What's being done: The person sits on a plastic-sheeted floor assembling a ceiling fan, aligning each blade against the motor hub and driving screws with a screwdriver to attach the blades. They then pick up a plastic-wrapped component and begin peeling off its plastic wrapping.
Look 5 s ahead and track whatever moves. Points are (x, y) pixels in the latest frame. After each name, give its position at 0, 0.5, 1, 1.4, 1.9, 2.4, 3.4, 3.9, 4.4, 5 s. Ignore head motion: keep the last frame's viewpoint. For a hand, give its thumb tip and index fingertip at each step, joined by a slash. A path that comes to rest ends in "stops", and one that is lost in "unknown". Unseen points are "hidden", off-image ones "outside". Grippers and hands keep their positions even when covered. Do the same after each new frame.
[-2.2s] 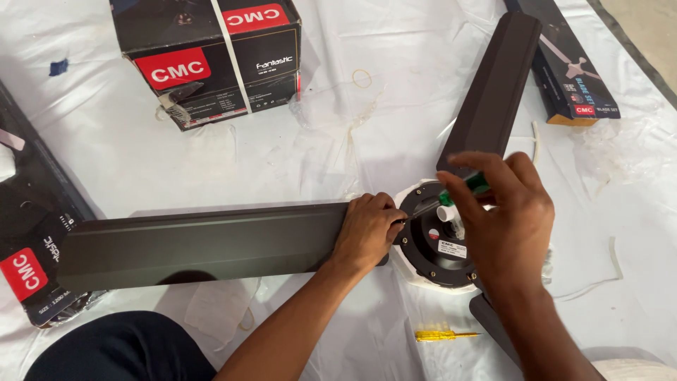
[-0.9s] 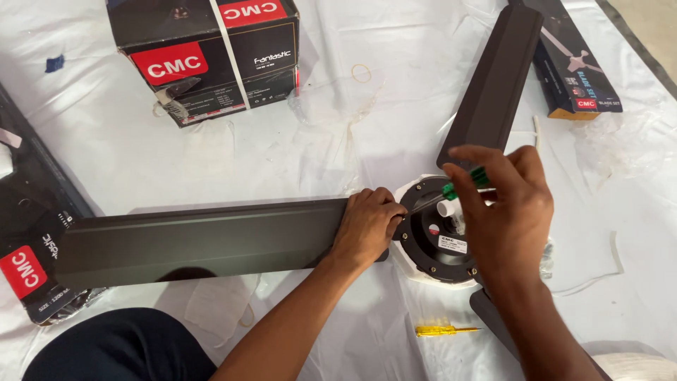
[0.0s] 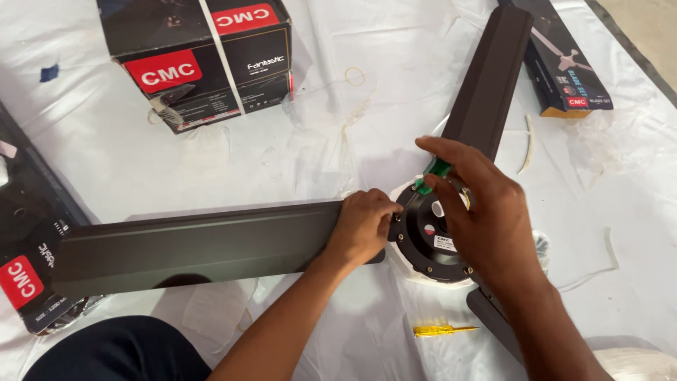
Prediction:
green-handled screwdriver: (422, 186) (432, 185) (442, 183) hidden hidden hidden hidden hidden hidden hidden
left hand: (385, 216)/(400, 212) (462, 174)/(461, 158) (465, 177)/(463, 167) (464, 179)/(474, 180) (491, 185)/(494, 189) (468, 185)/(460, 186) (477, 174)/(463, 191) (483, 187)/(475, 180) (479, 183)/(470, 185) (470, 188)/(470, 185)
right hand: (430, 180)/(432, 144) (453, 154)/(445, 127) (450, 152)/(449, 129) (455, 153)/(458, 128) (432, 163)/(465, 105) (451, 163)/(466, 103) (438, 171)/(463, 108) (451, 160)/(457, 113) (452, 165)/(458, 113) (458, 167)/(451, 126)

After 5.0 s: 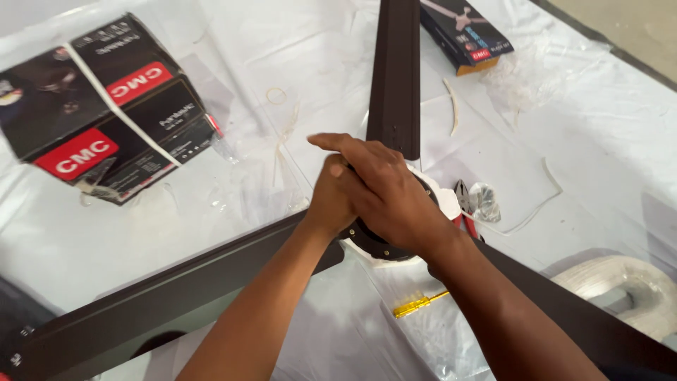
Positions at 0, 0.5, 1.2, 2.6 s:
green-handled screwdriver: hidden (347, 221) (330, 229) hidden
left hand: (378, 176)/(379, 172) (337, 245)/(335, 225) (338, 234)/(340, 226) (361, 192)/(358, 198)
right hand: (336, 169)/(317, 134) (346, 203)/(336, 170) (331, 209)/(320, 193) (311, 199)/(299, 174)

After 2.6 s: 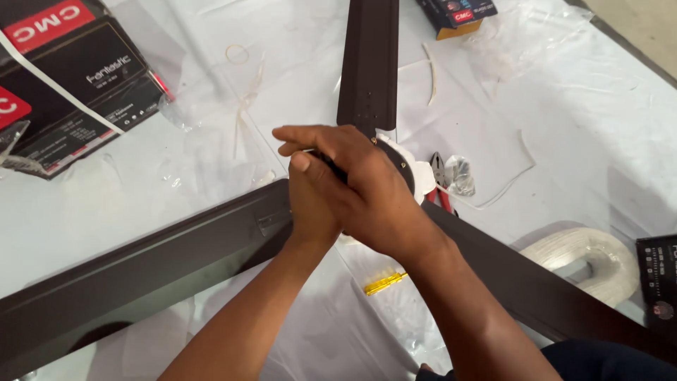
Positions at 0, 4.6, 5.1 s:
black metal downrod: hidden (389, 216) (310, 232)
clear plastic sleeve: hidden (364, 207) (295, 233)
left hand: (349, 156)/(345, 164) (313, 203)/(335, 207) (286, 185)/(300, 186)
right hand: (297, 160)/(282, 130) (393, 256)/(380, 252) unknown

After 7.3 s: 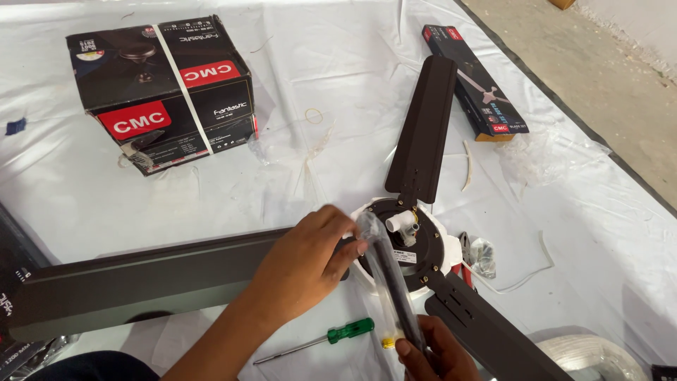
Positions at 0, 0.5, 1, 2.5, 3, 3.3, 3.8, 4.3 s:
black metal downrod: (400, 296) (387, 308) (446, 296) (454, 190) (413, 202) (337, 263) (398, 225) (493, 250)
clear plastic sleeve: (388, 284) (376, 296) (457, 282) (473, 174) (419, 184) (329, 238) (384, 269) hidden
left hand: (364, 246)/(352, 235) (351, 236)/(352, 231) (379, 246)/(380, 226) (384, 296)/(382, 287) (388, 232)/(378, 202) (308, 186)/(326, 191) (395, 274)/(392, 270) (360, 357)/(358, 346)
right hand: (399, 331)/(406, 329) (393, 336)/(390, 331) (420, 308)/(424, 289) (437, 206)/(445, 184) (411, 226)/(411, 216) (353, 278)/(354, 259) (402, 240)/(389, 228) (516, 191)/(504, 188)

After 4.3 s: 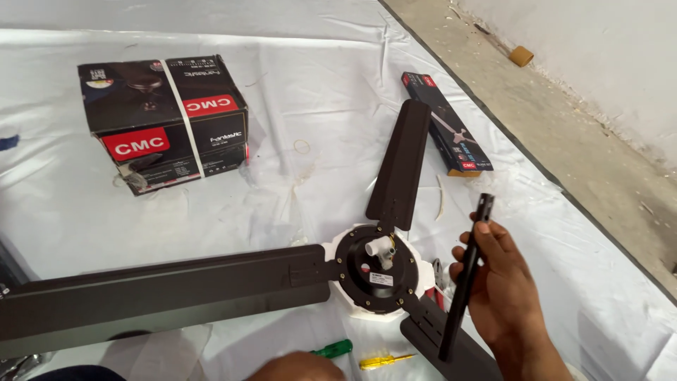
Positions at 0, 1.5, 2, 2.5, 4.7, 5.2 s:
dark three-blade ceiling fan: (377, 267) (377, 267) (377, 267) (377, 267) (385, 210) (385, 210)
black metal downrod: (465, 277) outside stops
wrapped coil of white wire: outside outside outside outside (383, 341) (359, 344)
right hand: (481, 226)/(471, 222) (434, 331)/(426, 304) outside/(542, 370) outside/(507, 375) unknown

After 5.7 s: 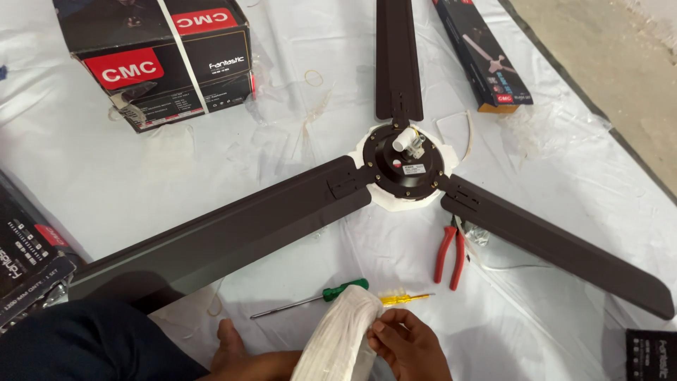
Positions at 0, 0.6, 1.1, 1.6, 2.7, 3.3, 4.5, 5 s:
wrapped coil of white wire: (341, 339) (345, 377) outside (361, 367) (343, 367) (337, 377) (348, 366) (362, 348)
left hand: (316, 380)/(304, 374) (343, 337)/(350, 324) (347, 335)/(348, 333) (365, 332)/(371, 323) (353, 328)/(350, 323) (361, 326)/(335, 339) (346, 291)/(351, 308) outside
right hand: (380, 322)/(382, 318) (396, 325)/(394, 319) (396, 353)/(400, 337) (375, 348)/(388, 309) (373, 345)/(387, 301) (364, 340)/(378, 306) (383, 348)/(383, 298) (378, 335)/(376, 291)

